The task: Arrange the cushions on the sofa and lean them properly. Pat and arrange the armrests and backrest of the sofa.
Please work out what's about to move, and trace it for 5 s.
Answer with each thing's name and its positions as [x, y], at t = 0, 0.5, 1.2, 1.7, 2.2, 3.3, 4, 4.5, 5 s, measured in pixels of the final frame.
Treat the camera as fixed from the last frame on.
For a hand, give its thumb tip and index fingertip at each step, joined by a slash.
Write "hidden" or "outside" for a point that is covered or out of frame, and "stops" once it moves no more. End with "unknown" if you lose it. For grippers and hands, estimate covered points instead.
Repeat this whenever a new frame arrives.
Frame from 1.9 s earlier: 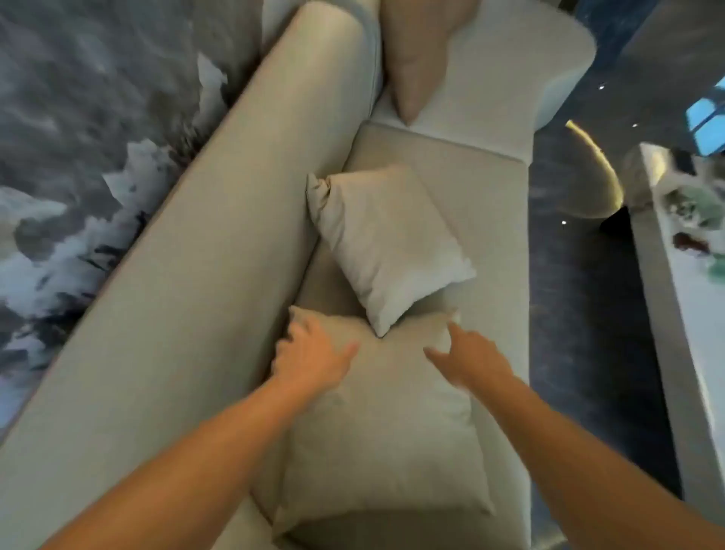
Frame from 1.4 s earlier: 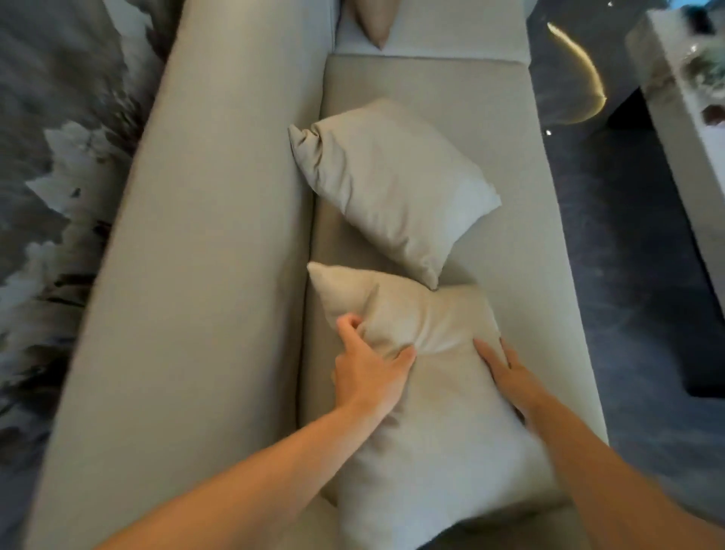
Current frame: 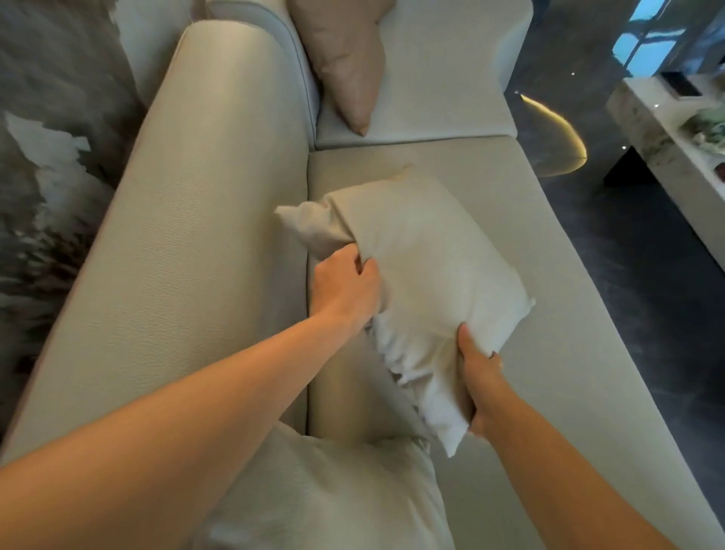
beige square cushion: [425, 284] [325, 211] [343, 202] [344, 224] stops
left hand: [367, 257]/[366, 275] [325, 170]/[298, 138] [331, 214]/[321, 153] [304, 301]/[323, 287] unknown
right hand: [460, 320]/[479, 349] [353, 253]/[340, 278] [360, 274]/[335, 285] [378, 301]/[362, 311] unknown

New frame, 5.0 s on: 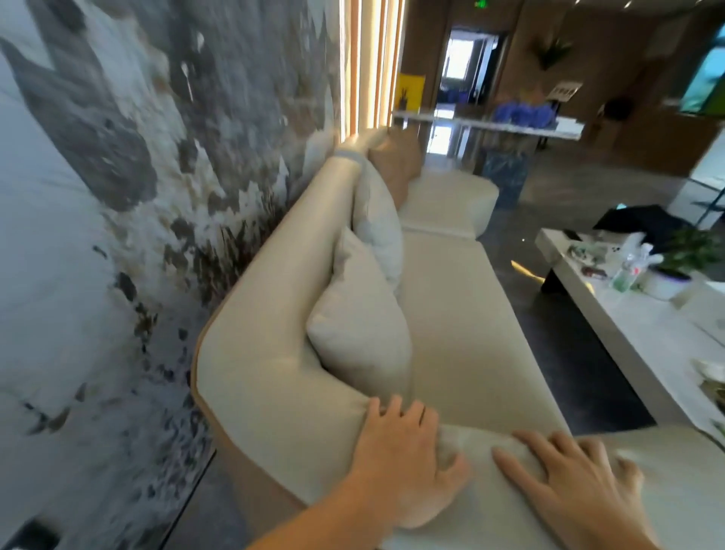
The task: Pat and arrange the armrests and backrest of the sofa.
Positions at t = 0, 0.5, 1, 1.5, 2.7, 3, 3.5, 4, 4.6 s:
left hand: [461, 454]/[426, 431] [416, 449]/[377, 434] [421, 475]/[376, 457] outside/[361, 501] [319, 373]/[318, 353] [319, 384]/[316, 360] [350, 379]/[330, 365] [368, 389]/[330, 385] [366, 381]/[347, 358]
right hand: [501, 441]/[510, 420] [476, 473]/[484, 434] [496, 516]/[496, 480] outside/[536, 511] [424, 445]/[430, 390] [472, 447]/[473, 394] [472, 447]/[466, 396] [484, 456]/[474, 403] [487, 438]/[481, 383]

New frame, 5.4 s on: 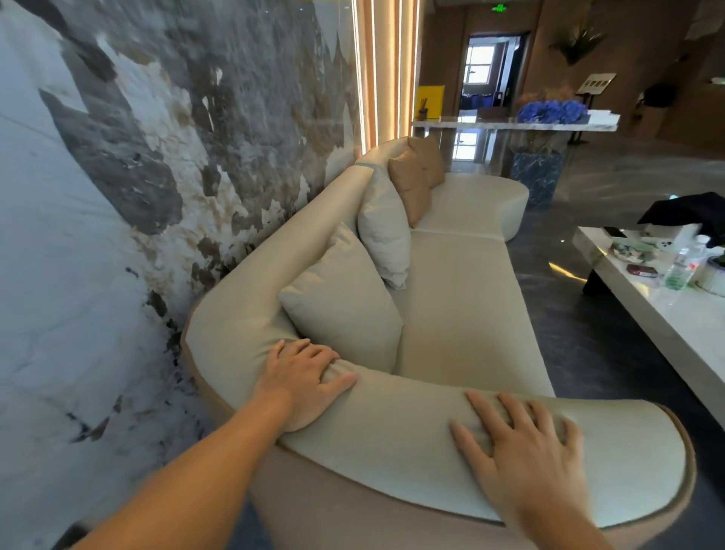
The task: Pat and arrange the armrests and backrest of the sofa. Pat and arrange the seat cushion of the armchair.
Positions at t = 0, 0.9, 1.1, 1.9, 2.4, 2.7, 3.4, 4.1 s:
left hand: [353, 369]/[342, 357] [343, 384]/[343, 371] [322, 403]/[330, 371] unknown
right hand: [459, 422]/[469, 382] [448, 393]/[470, 389] [456, 454]/[470, 413] unknown

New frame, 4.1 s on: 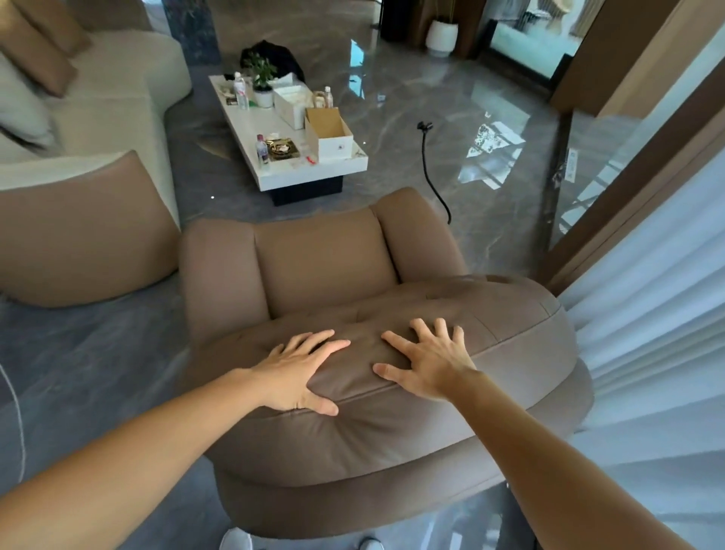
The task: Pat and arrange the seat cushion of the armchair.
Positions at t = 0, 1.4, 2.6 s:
brown leather armchair: [357, 340] [305, 336] [282, 311]
left hand: [337, 414]/[348, 341] [63, 258]/[133, 228] [92, 183]/[136, 185]
right hand: [376, 362]/[385, 330] [92, 259]/[141, 252] [91, 209]/[141, 229]

